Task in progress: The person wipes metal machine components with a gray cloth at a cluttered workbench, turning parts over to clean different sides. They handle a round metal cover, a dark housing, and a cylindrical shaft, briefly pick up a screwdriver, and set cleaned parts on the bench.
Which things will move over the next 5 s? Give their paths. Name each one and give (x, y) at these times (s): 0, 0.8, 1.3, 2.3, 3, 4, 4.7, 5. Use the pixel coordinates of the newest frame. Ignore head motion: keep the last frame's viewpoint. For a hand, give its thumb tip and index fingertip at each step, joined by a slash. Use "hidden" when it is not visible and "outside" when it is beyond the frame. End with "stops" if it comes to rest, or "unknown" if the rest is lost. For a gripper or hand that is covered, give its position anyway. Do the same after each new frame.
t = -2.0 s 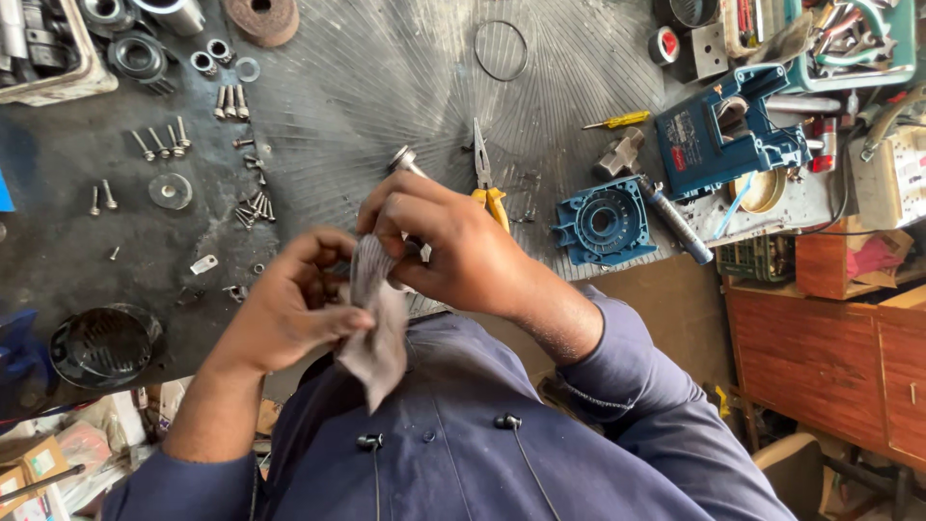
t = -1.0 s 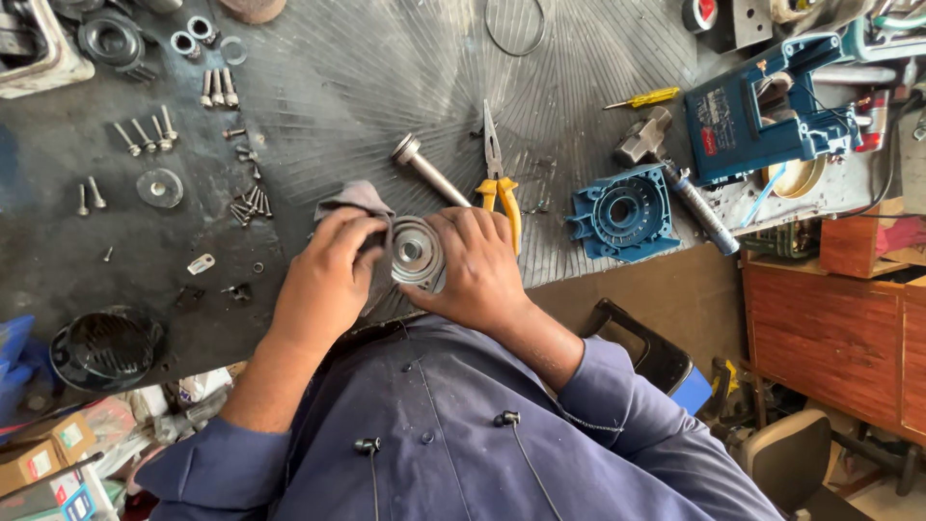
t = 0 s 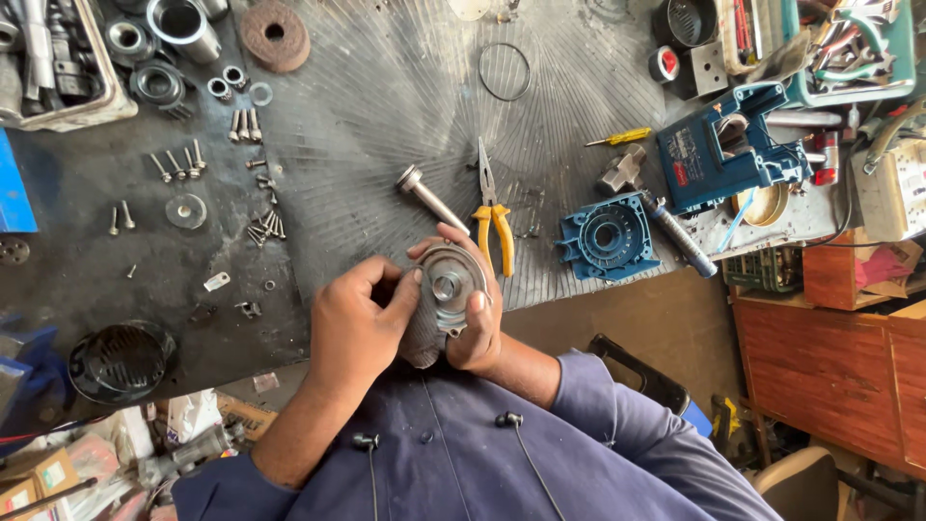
gray cloth: (420, 330) (418, 268) (417, 302) (346, 261) (444, 289) (425, 274) (458, 258) (457, 259)
round silver metal cover: (450, 287) (461, 307) (435, 268) (480, 263) (491, 256) (504, 263) (493, 277) (500, 270)
left hand: (415, 275)/(401, 285) (403, 317)/(431, 305) (430, 320)/(444, 312) (320, 269)/(310, 258) (438, 282)/(435, 257) (427, 279)/(416, 258) (469, 275)/(451, 269) (475, 274)/(450, 241)
right hand: (474, 295)/(447, 228) (445, 269)/(441, 273) (446, 238)/(437, 240) (482, 236)/(461, 228) (489, 251)/(473, 222) (513, 233)/(494, 226) (492, 258)/(482, 247) (502, 255)/(493, 240)

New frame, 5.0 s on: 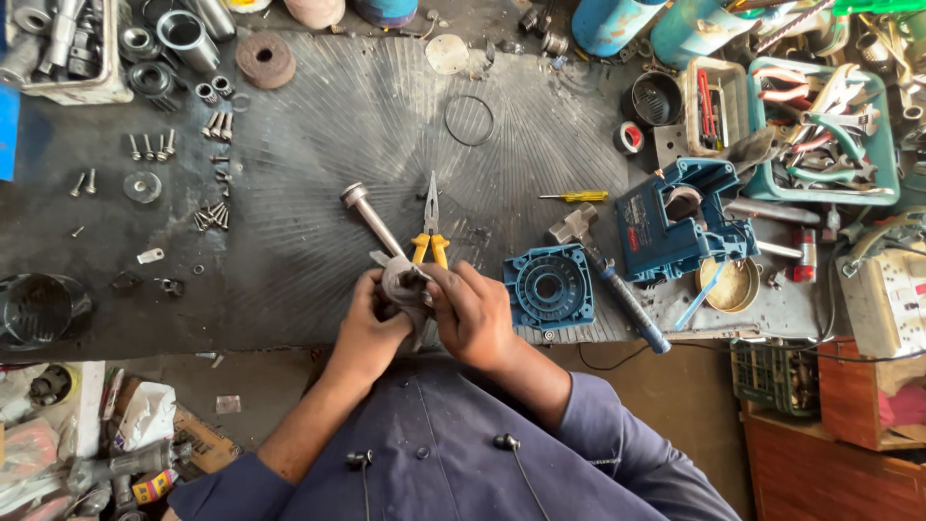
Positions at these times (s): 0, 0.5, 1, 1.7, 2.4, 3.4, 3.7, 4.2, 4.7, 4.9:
gray cloth: (404, 289) (396, 298) (409, 314) (403, 291) (418, 271) (420, 286) (278, 244) (355, 289) (388, 305) (379, 302)
round silver metal cover: (425, 297) (427, 329) (420, 311) (428, 284) (449, 276) (447, 281) (452, 290) (431, 298) (400, 304) (393, 311)
left hand: (418, 307)/(402, 271) (410, 294)/(374, 242) (413, 322)/(421, 302) (416, 300)/(411, 266) (429, 286)/(389, 218) (444, 310)/(442, 299) (325, 252)/(308, 222) (356, 308)/(331, 253) (389, 315)/(391, 300) (361, 307)/(354, 286)
right hand: (432, 284)/(425, 267) (420, 289)/(413, 296) (424, 317)/(415, 285) (442, 264)/(446, 269) (470, 264)/(462, 267) (453, 271)/(460, 266) (464, 265)/(456, 281) (441, 274)/(433, 267) (404, 301)/(396, 278) (396, 299)/(401, 287)

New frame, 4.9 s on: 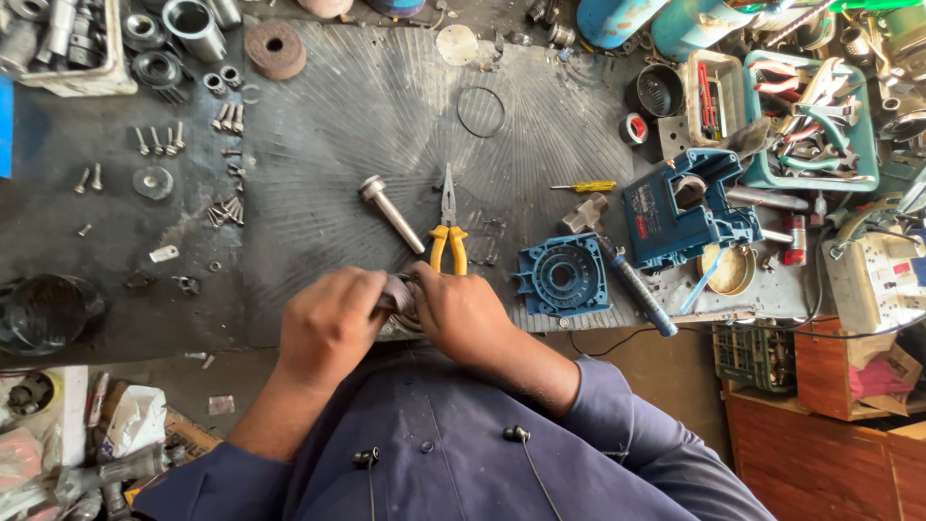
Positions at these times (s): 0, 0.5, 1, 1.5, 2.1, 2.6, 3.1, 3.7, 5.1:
gray cloth: (398, 295) (338, 263) (302, 286) (340, 259) (331, 284) (371, 284) (443, 314) (486, 320) (427, 260)
round silver metal cover: (409, 304) (362, 289) (389, 285) (382, 309) (438, 301) (476, 277) (493, 278) (491, 287) (505, 289)
left hand: (379, 300)/(373, 279) (339, 275)/(325, 214) (309, 290)/(304, 250) (316, 252)/(310, 221) (305, 270)/(300, 264) (364, 259)/(358, 261) (459, 324)/(438, 289) (476, 340)/(486, 328) (388, 266)/(396, 233)
right hand: (413, 292)/(416, 280) (367, 281)/(369, 268) (411, 266)/(400, 265) (420, 294)/(392, 284) (499, 287)/(443, 260) (517, 271)/(473, 242) (531, 267)/(489, 245) (515, 283)/(469, 271) (530, 267)/(495, 249)

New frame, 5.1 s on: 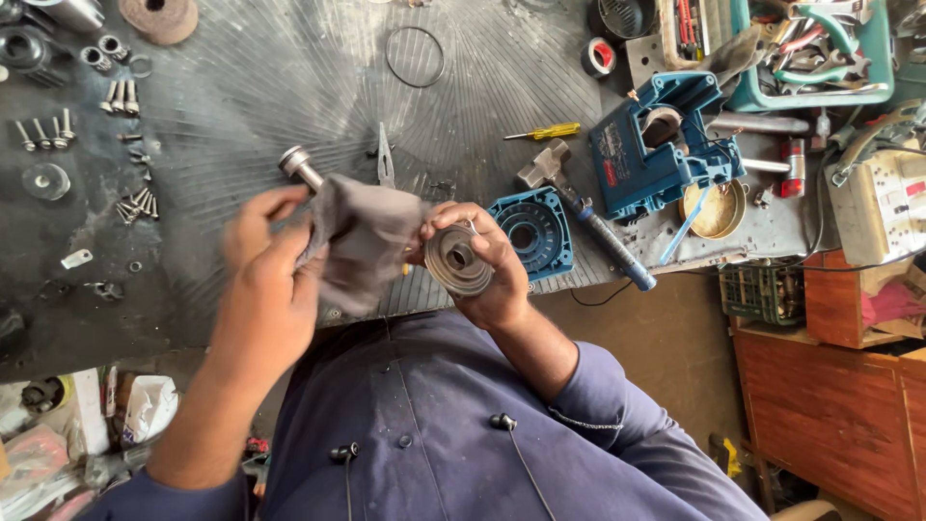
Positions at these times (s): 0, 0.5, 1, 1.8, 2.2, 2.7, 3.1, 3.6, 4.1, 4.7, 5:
gray cloth: (362, 239) (395, 232) (396, 223) (337, 234) (337, 234) (337, 234) (337, 234) (337, 234) (354, 226) (295, 265) (254, 253)
round silver metal cover: (459, 259) (447, 262) (440, 278) (359, 363) (288, 395) (171, 447) (193, 404) (292, 338) (346, 327) (319, 304) (205, 328)
left hand: (321, 249)/(325, 212) (424, 312)/(426, 278) (414, 276)/(407, 243) (307, 401)/(307, 354) (241, 511)/(241, 495) (154, 471)/(120, 484) (180, 401)/(183, 404) (231, 283)/(256, 253) (344, 240)/(328, 227) (287, 293)/(285, 258) (185, 376)/(203, 341)
right hand: (482, 233)/(446, 216) (459, 209)/(406, 207) (441, 288)/(420, 231) (396, 376)/(386, 338) outside (305, 428)/(290, 445) (274, 397)/(261, 403) (346, 350)/(346, 342) (388, 352)/(385, 343) (363, 337)/(368, 333) (282, 346)/(265, 344)

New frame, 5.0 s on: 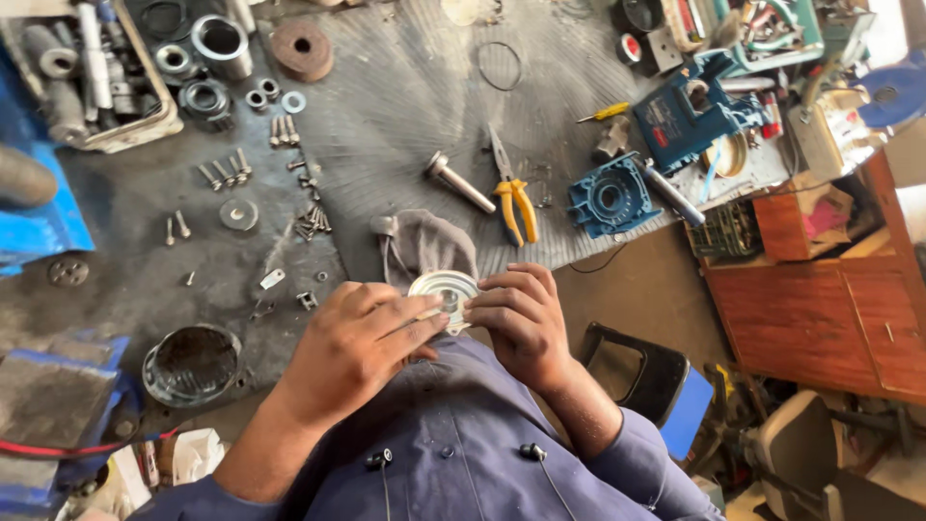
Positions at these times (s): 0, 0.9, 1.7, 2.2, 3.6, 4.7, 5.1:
gray cloth: (427, 243) (427, 243) (534, 216) hidden (466, 244) (461, 243) (456, 218)
round silver metal cover: (446, 300) (147, 179) stops
small dark cylindrical metal part: hidden hidden hidden outside outside (616, 131) (567, 220)
left hand: (427, 347)/(436, 315) (388, 266)/(376, 229) (557, 303)/(553, 231) (525, 200)/(512, 189) (460, 272)/(460, 256) (444, 233)/(428, 234) (431, 215)/(414, 209)
right hand: (472, 315)/(469, 312) (556, 261)/(488, 246) (531, 185)/(511, 198) (648, 188)/(502, 216) outside (608, 169)/(597, 131) (539, 259)/(524, 230)

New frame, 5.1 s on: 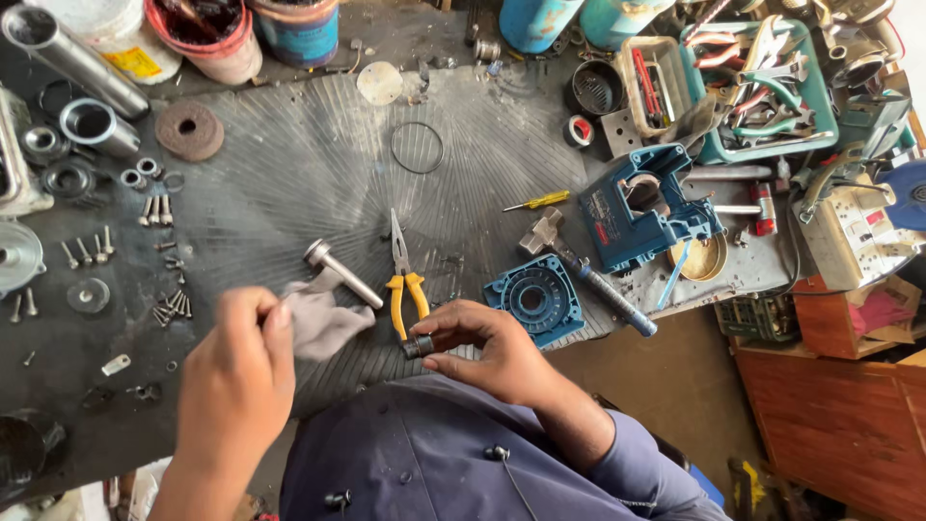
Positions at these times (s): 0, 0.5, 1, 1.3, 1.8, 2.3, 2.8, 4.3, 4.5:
gray cloth: (321, 318) (346, 354) (354, 344) (342, 335) (358, 329) (360, 330) (360, 330) (360, 330) (376, 328)
small dark cylindrical metal part: (418, 346) (404, 358) (406, 337) (411, 340) (414, 341) (406, 317) (403, 322) (462, 317) (443, 323)
left hand: (287, 315)/(267, 308) (316, 319)/(293, 314) (332, 355)/(335, 315) (355, 361)/(363, 357) (334, 368)/(309, 362) (433, 434)/(382, 436) (419, 447)/(356, 444) (315, 350)/(314, 332) (365, 357)/(351, 336)
right hand: (430, 366)/(418, 331) (415, 370)/(403, 338) (421, 343)/(403, 317) (428, 345)/(407, 317) (429, 347)/(406, 320) (421, 327)/(406, 297) (421, 327)/(404, 298) (470, 325)/(477, 291) (463, 332)/(459, 298)

